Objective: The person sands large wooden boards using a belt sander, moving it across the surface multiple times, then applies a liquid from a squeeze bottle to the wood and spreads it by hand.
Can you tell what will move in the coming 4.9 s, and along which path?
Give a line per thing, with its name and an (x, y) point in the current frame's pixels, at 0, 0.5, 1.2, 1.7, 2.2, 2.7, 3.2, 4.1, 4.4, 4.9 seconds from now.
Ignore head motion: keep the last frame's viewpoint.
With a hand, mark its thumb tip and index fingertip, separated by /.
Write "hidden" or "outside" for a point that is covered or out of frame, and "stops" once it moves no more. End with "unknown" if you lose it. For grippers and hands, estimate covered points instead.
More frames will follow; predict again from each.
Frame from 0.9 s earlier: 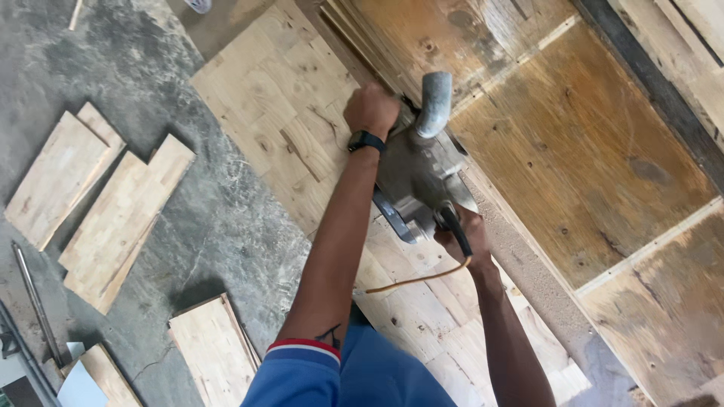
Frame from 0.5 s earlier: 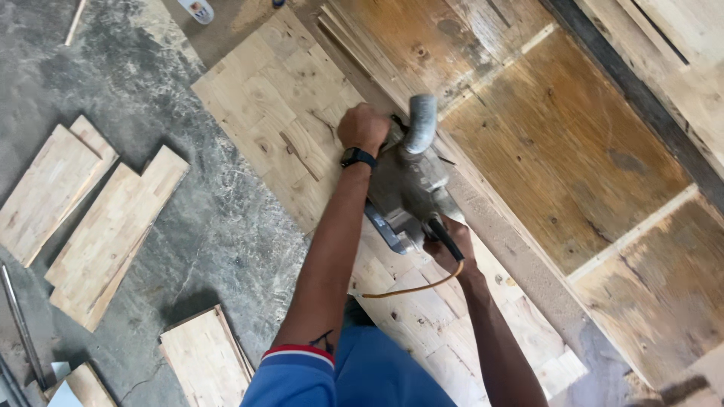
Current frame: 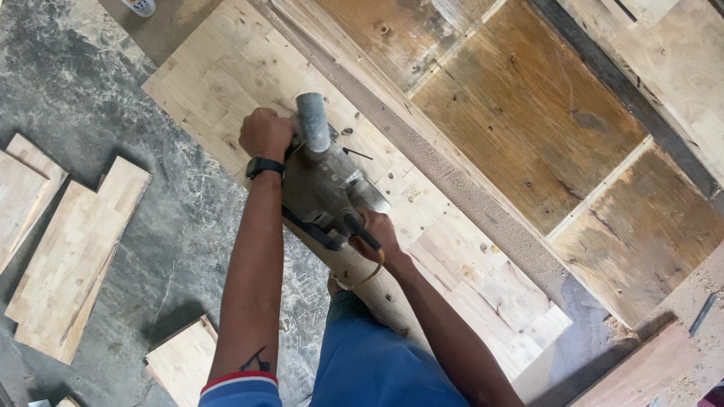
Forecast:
grey belt sander: (321, 190) (276, 156) (285, 83) (320, 96) (317, 172) (254, 113) (269, 61) (329, 176) (324, 180) (302, 146)
left hand: (277, 122)/(282, 129) (225, 97)/(231, 98) (245, 11)/(235, 22) (288, 26)/(276, 39) (270, 101)/(272, 109) (201, 47)/(202, 42) outside (296, 87)/(295, 104) (336, 35)/(351, 65) (306, 3)/(320, 28)
right hand: (353, 238)/(352, 219) (306, 201)/(307, 190) (314, 126)/(309, 113) (347, 146)/(344, 139) (345, 228)/(346, 217) (282, 153)/(288, 150) (298, 108)/(296, 96) (361, 231)/(362, 216) (356, 232)/(359, 222) (331, 197)/(334, 187)

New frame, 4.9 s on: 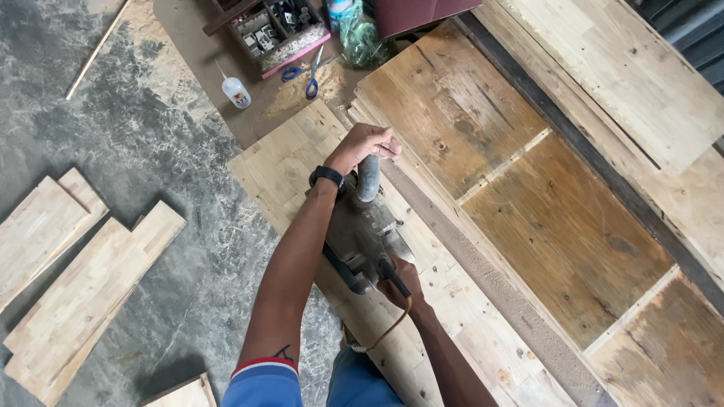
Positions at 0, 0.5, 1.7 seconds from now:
grey belt sander: (362, 232) (362, 252) (339, 224)
left hand: (394, 127)/(399, 143) (388, 148)/(387, 169) (315, 166)/(305, 173)
right hand: (383, 283)/(387, 274) (385, 304)/(388, 294) (364, 273)/(368, 262)

